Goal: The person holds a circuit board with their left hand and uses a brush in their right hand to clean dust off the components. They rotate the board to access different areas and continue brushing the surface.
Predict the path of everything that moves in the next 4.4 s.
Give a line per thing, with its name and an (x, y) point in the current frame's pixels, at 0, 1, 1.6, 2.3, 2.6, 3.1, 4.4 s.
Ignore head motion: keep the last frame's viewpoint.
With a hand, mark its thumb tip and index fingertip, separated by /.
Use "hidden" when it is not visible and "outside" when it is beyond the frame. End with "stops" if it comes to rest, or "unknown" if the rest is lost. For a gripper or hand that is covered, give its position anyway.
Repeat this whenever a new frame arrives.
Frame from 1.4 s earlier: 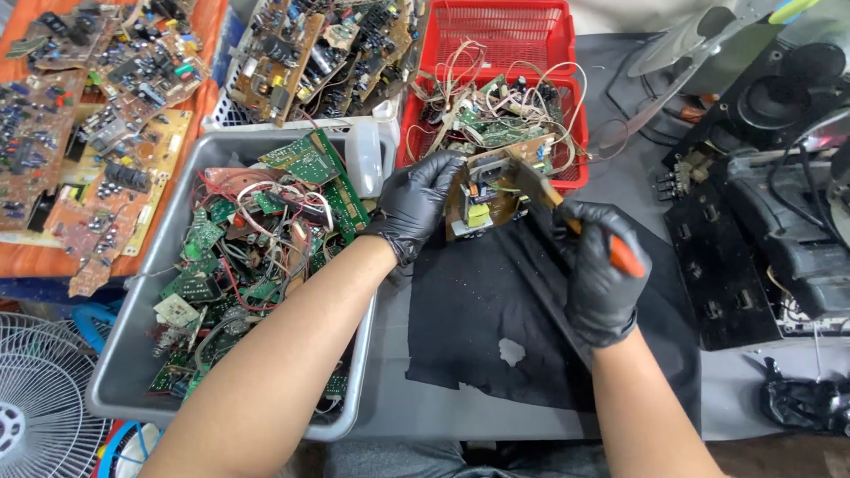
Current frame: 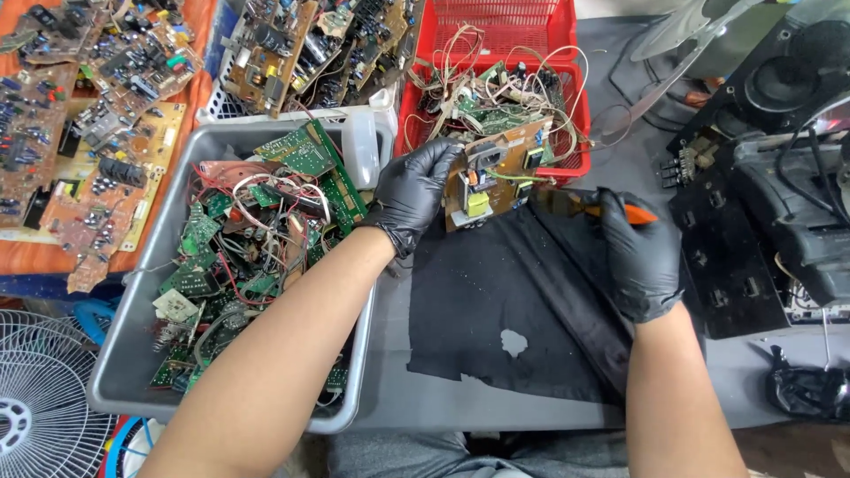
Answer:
brown circuit board with green underside: (497, 174) (503, 185) (540, 191) (597, 194) (590, 227) (538, 224) (511, 200)
brush with orange-tipped handle: (591, 207) (613, 181) (644, 195) (718, 207) (716, 216) (624, 166) (573, 214)
left hand: (457, 148)/(458, 143) (459, 145)/(467, 132) (456, 140)/(466, 131) (460, 160)/(473, 152) (464, 160)/(477, 159) (485, 172)/(490, 159) (469, 178)/(483, 165)
right hand: (606, 196)/(608, 204) (552, 160)/(561, 141) (601, 171)/(594, 160) (642, 144)/(666, 161) (641, 180)/(650, 194) (556, 143)/(583, 169) (578, 146)/(551, 176)

